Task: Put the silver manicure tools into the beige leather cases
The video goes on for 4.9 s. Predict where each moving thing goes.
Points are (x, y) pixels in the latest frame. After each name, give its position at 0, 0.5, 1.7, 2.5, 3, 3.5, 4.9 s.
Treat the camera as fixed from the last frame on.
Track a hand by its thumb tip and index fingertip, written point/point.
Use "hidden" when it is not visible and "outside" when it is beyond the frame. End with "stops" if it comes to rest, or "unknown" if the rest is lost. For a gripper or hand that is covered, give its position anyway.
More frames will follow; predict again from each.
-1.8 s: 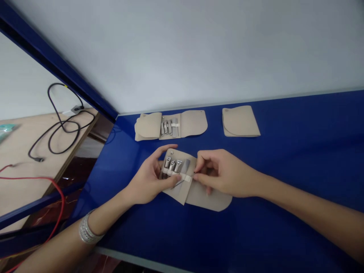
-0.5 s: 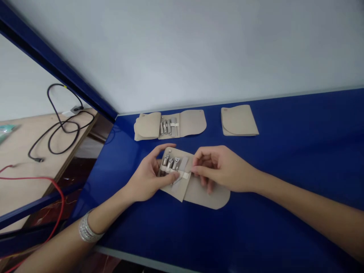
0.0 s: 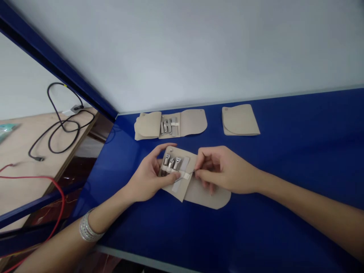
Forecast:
open beige leather manicure case: (191, 180) (190, 181) (190, 180) (187, 169) stops
thin silver manicure pick: (192, 174) (190, 173) (189, 185) (184, 170) stops
left hand: (184, 175)/(176, 146) (183, 177)/(177, 148) (183, 173)/(178, 148) (178, 166)/(172, 144) (179, 166)/(172, 144) stops
right hand: (195, 175)/(200, 172) (190, 170)/(192, 170) (184, 168)/(178, 158) (193, 183)/(192, 182) (193, 184)/(193, 184) (193, 182)/(193, 183) (195, 186)/(197, 190)

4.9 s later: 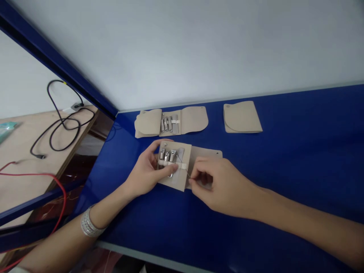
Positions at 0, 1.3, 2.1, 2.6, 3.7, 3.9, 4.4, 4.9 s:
thin silver manicure pick: (185, 169) (186, 171) (185, 170) (185, 168) (185, 169) (185, 169) (187, 173) (189, 177)
right hand: (195, 184)/(197, 189) (194, 181)/(199, 184) (192, 183)/(197, 188) (191, 181)/(198, 190) (193, 180)/(205, 189) (193, 180)/(204, 189) (195, 185)/(205, 190) (198, 191)/(206, 197)

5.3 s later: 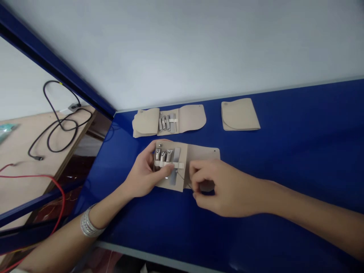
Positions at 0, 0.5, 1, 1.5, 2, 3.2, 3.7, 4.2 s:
open beige leather manicure case: (186, 167) (186, 168) (185, 168) (185, 169) (186, 172) (186, 180) (187, 181) (189, 182)
thin silver manicure pick: (186, 182) (183, 173) (183, 171) (183, 172) (184, 168) (185, 170) (185, 177) (187, 176)
left hand: (176, 166)/(172, 146) (177, 169)/(173, 146) (175, 168)/(172, 146) (176, 168)/(172, 146) (176, 172)/(175, 149) (176, 174)/(179, 154) (178, 179)/(180, 154) (179, 185)/(182, 148)
right hand: (198, 196)/(205, 200) (191, 181)/(201, 188) (192, 181)/(203, 188) (192, 182)/(203, 188) (197, 179)/(209, 185) (197, 181)/(207, 191) (195, 186)/(216, 194) (198, 184)/(216, 193)

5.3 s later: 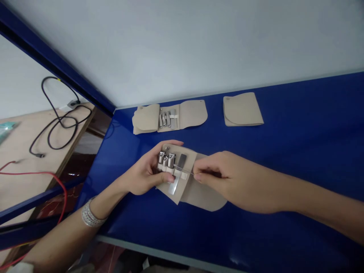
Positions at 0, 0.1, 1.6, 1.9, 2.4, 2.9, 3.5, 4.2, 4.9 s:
thin silver manicure pick: (187, 171) (187, 172) (191, 165) (192, 164) (193, 164) (191, 163) (190, 168) (190, 165) (190, 168)
right hand: (196, 176)/(217, 188) (197, 180)/(215, 193) (201, 169)/(198, 185) (198, 167)/(195, 179) (198, 167)/(203, 169) (195, 162)/(200, 166) (198, 172)/(201, 177) (197, 162)/(197, 168) (200, 170)/(203, 177)

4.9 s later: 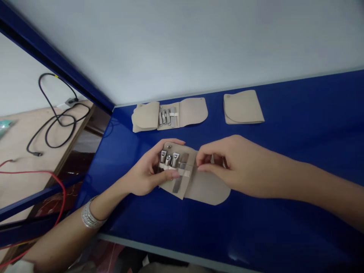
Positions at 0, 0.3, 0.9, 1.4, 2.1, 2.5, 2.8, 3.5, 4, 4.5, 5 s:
open beige leather manicure case: (191, 175) (191, 176) (190, 175) (188, 162) stops
thin silver manicure pick: (191, 165) (191, 164) (190, 165) (188, 158) (186, 165) (186, 164) (186, 164) (184, 160) (184, 157) (185, 153) (185, 154)
left hand: (180, 175)/(184, 144) (179, 175)/(183, 143) (178, 172)/(183, 143) (171, 161)/(173, 137) (174, 168)/(175, 166) (174, 168)/(175, 167) (173, 168)/(176, 167) (172, 162)/(176, 160) (171, 159)/(177, 156) stops
right hand: (201, 167)/(203, 175) (201, 166)/(203, 174) (202, 166)/(202, 174) (204, 157)/(202, 162) (202, 163)/(198, 170) (202, 162)/(198, 169) (201, 161)/(197, 167) (195, 159)/(193, 165) (194, 157)/(192, 161) (195, 151)/(194, 154) (194, 152)/(195, 155)

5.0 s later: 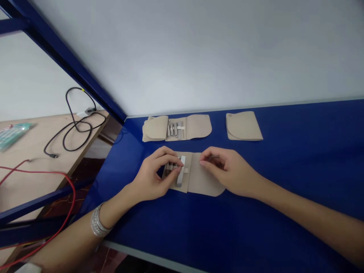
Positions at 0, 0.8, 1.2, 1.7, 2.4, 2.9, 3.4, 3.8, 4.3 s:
open beige leather manicure case: (193, 173) (193, 173) (193, 173) (193, 173) (194, 173) (195, 186) (186, 185) stops
thin silver manicure pick: (192, 164) (192, 164) (192, 164) (192, 164) (195, 162) (194, 166) (194, 165) (194, 181) (193, 183)
left hand: (178, 169)/(183, 166) (179, 170)/(183, 167) (179, 170)/(183, 167) (179, 169)/(184, 166) (185, 176)/(184, 154) (177, 179)/(189, 155) (169, 172)/(183, 152) (177, 184)/(187, 154) (181, 185)/(188, 155)
right hand: (201, 163)/(201, 166) (201, 163)/(202, 166) (201, 163)/(202, 166) (201, 163)/(201, 165) (207, 164)/(204, 166) (207, 164)/(200, 166) (206, 163)/(202, 166) (204, 174)/(200, 176) (205, 176)/(199, 180)

